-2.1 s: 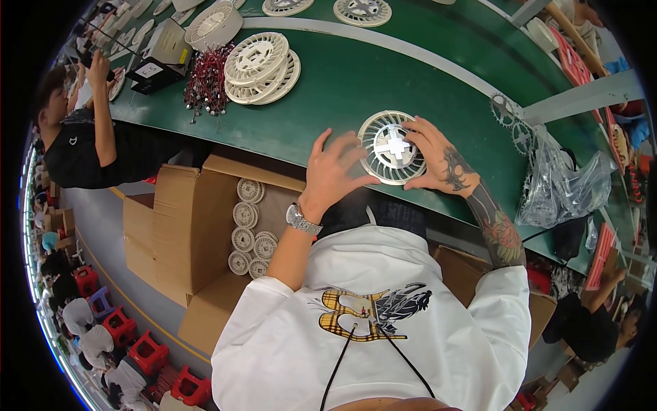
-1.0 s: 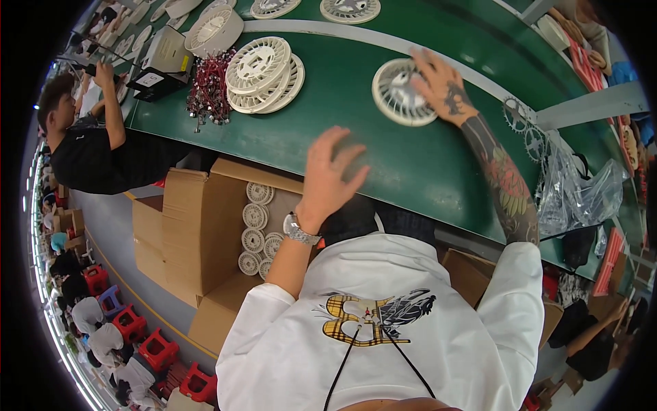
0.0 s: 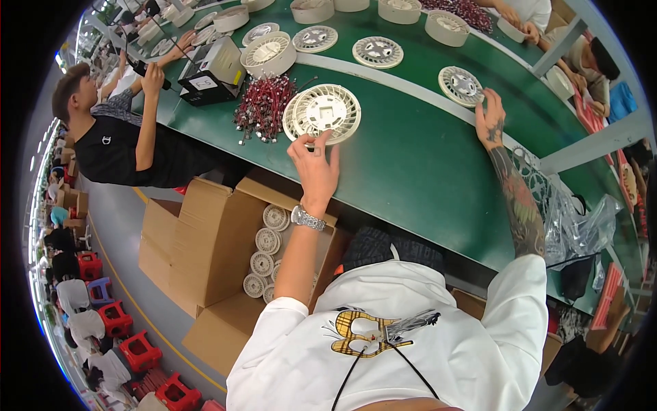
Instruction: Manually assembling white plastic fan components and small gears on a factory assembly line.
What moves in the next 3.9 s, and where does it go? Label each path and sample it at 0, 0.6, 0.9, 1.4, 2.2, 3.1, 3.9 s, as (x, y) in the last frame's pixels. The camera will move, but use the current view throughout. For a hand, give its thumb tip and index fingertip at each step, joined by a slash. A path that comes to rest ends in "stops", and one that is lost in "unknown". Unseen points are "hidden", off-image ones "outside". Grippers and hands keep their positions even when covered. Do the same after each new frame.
white round fan grille: (326, 114) (353, 122) (361, 127) (409, 174) (409, 175) (413, 178) (427, 181)
silver cross-spoked gear: (524, 161) (518, 159) (489, 164) (471, 165) (463, 163) (460, 168) (439, 174)
left hand: (334, 148)/(327, 129) (347, 153)/(345, 137) (353, 159)/(353, 145) (408, 210)/(414, 201) (407, 208)/(415, 200) (405, 209)/(408, 196) (406, 204)/(410, 188)
right hand: (479, 101)/(485, 88) (513, 160)/(519, 153) (486, 165)/(491, 153) (469, 170)/(470, 153) (459, 173)/(463, 165) (470, 164)/(466, 153) (456, 170)/(453, 162)

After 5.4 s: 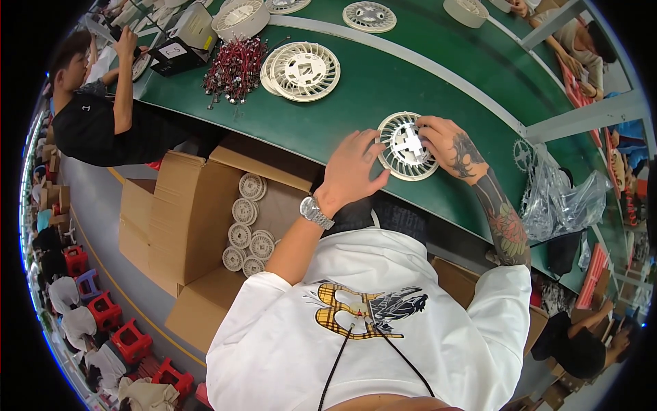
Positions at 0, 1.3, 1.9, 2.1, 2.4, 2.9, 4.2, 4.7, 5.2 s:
white round fan grille: (409, 146) (408, 146) (404, 147) (402, 146) (400, 149) (404, 147) (468, 51) (452, 47) (452, 47)
white round fan grille: (306, 71) (306, 71) (306, 71) (306, 71) (306, 71) (306, 71) (356, 102) (368, 110) (368, 111)
silver cross-spoked gear: (411, 144) (412, 144) (408, 145) (406, 144) (403, 147) (406, 144) (467, 49) (452, 46) (452, 46)
silver cross-spoked gear: (524, 155) (524, 155) (524, 155) (524, 155) (524, 155) (524, 155) (524, 155) (513, 151) (477, 129)
left hand: (386, 169)/(383, 147) (391, 173)/(384, 146) (391, 178)/(379, 145) (392, 178)/(378, 146) (391, 182)/(377, 150) (392, 185)/(376, 150) (352, 140)/(354, 122) (358, 144)/(361, 129) (360, 144)/(362, 128)
right hand: (429, 144)/(422, 133) (426, 147)/(423, 138) (422, 151)/(420, 142) (423, 152)/(420, 143) (422, 154)/(421, 144) (421, 157)/(420, 143) (464, 94)/(470, 80) (502, 154)/(509, 154) (493, 122)/(489, 124)

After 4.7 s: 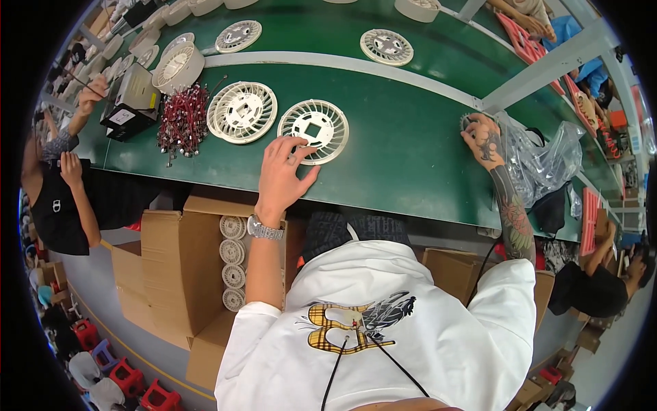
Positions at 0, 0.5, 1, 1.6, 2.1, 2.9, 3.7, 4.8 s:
white round fan grille: (313, 132) (313, 134) (324, 136) (337, 153) (336, 159) (327, 159) (369, 78) (350, 53)
white round fan grille: (244, 111) (244, 111) (244, 111) (244, 111) (244, 111) (244, 111) (241, 114) (312, 142)
silver cross-spoked gear: (472, 127) (430, 117) (425, 120) (379, 143) (341, 158) (328, 157) (369, 76) (349, 51)
left hand: (314, 166)/(312, 151) (315, 166)/(313, 151) (318, 169)/(315, 151) (325, 178)/(326, 156) (328, 186)/(329, 165) (328, 184)/(324, 164) (304, 151)/(283, 130) (310, 167)/(305, 159)
right hand: (463, 133)/(469, 131) (445, 105)/(442, 107) (435, 128)/(440, 123) (408, 140)/(408, 132) (378, 152)/(371, 143) (372, 152)/(368, 145) (395, 80)/(400, 59) (494, 123)/(489, 107)

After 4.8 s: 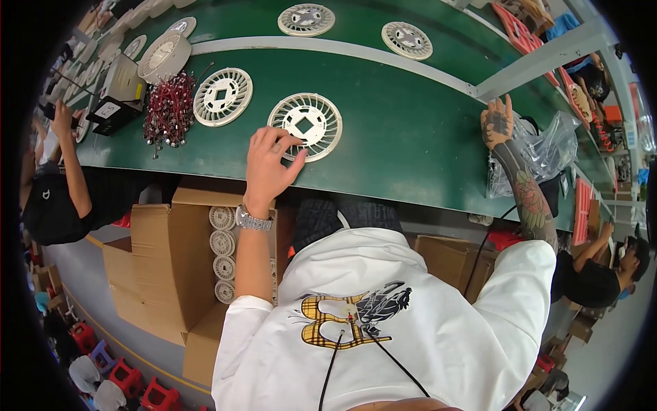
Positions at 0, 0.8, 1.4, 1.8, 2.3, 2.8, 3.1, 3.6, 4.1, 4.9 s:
white round fan grille: (305, 126) (310, 127) (311, 128) (316, 132) (332, 134) (329, 140) (326, 141) (326, 137) (323, 136) (321, 121)
silver cross-spoked gear: hidden (386, 116) (378, 108) (386, 105) (340, 127) (319, 140) (316, 140) (320, 134) (317, 133) (316, 119)
left hand: (303, 151)/(298, 144) (315, 159)/(309, 139) (313, 162)/(310, 142) (308, 163)/(305, 150) (317, 166)/(311, 146) (321, 169)/(312, 146) (319, 168)/(311, 146) (320, 171)/(311, 149) (321, 170)/(311, 148) (318, 157)/(303, 130)
right hand: (492, 113)/(488, 97) (411, 98)/(408, 99) (396, 119)/(402, 112) (409, 112)/(416, 110) (384, 121)/(384, 112) (365, 138)/(359, 127) (364, 138)/(359, 128) (364, 137)/(356, 128) (361, 135)/(356, 127) (357, 130)/(344, 100)

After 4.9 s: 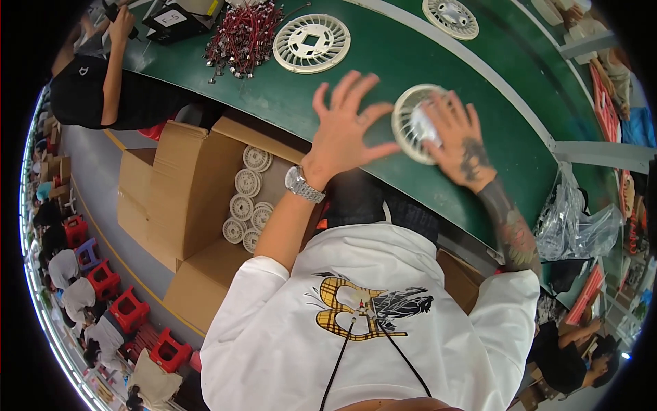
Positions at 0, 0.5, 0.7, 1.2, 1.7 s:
white round fan grille: (427, 123) (510, 59) stops
silver cross-spoked gear: (428, 122) (512, 57) stops
left hand: (389, 146)/(384, 113) (370, 112)/(347, 79) (367, 106)/(344, 75) (365, 100)/(346, 71) (354, 87)/(339, 57)
right hand: (434, 132)/(432, 98) (493, 53)/(504, 47) (512, 105)/(514, 98) (543, 210)/(542, 207) (541, 191)/(543, 188)

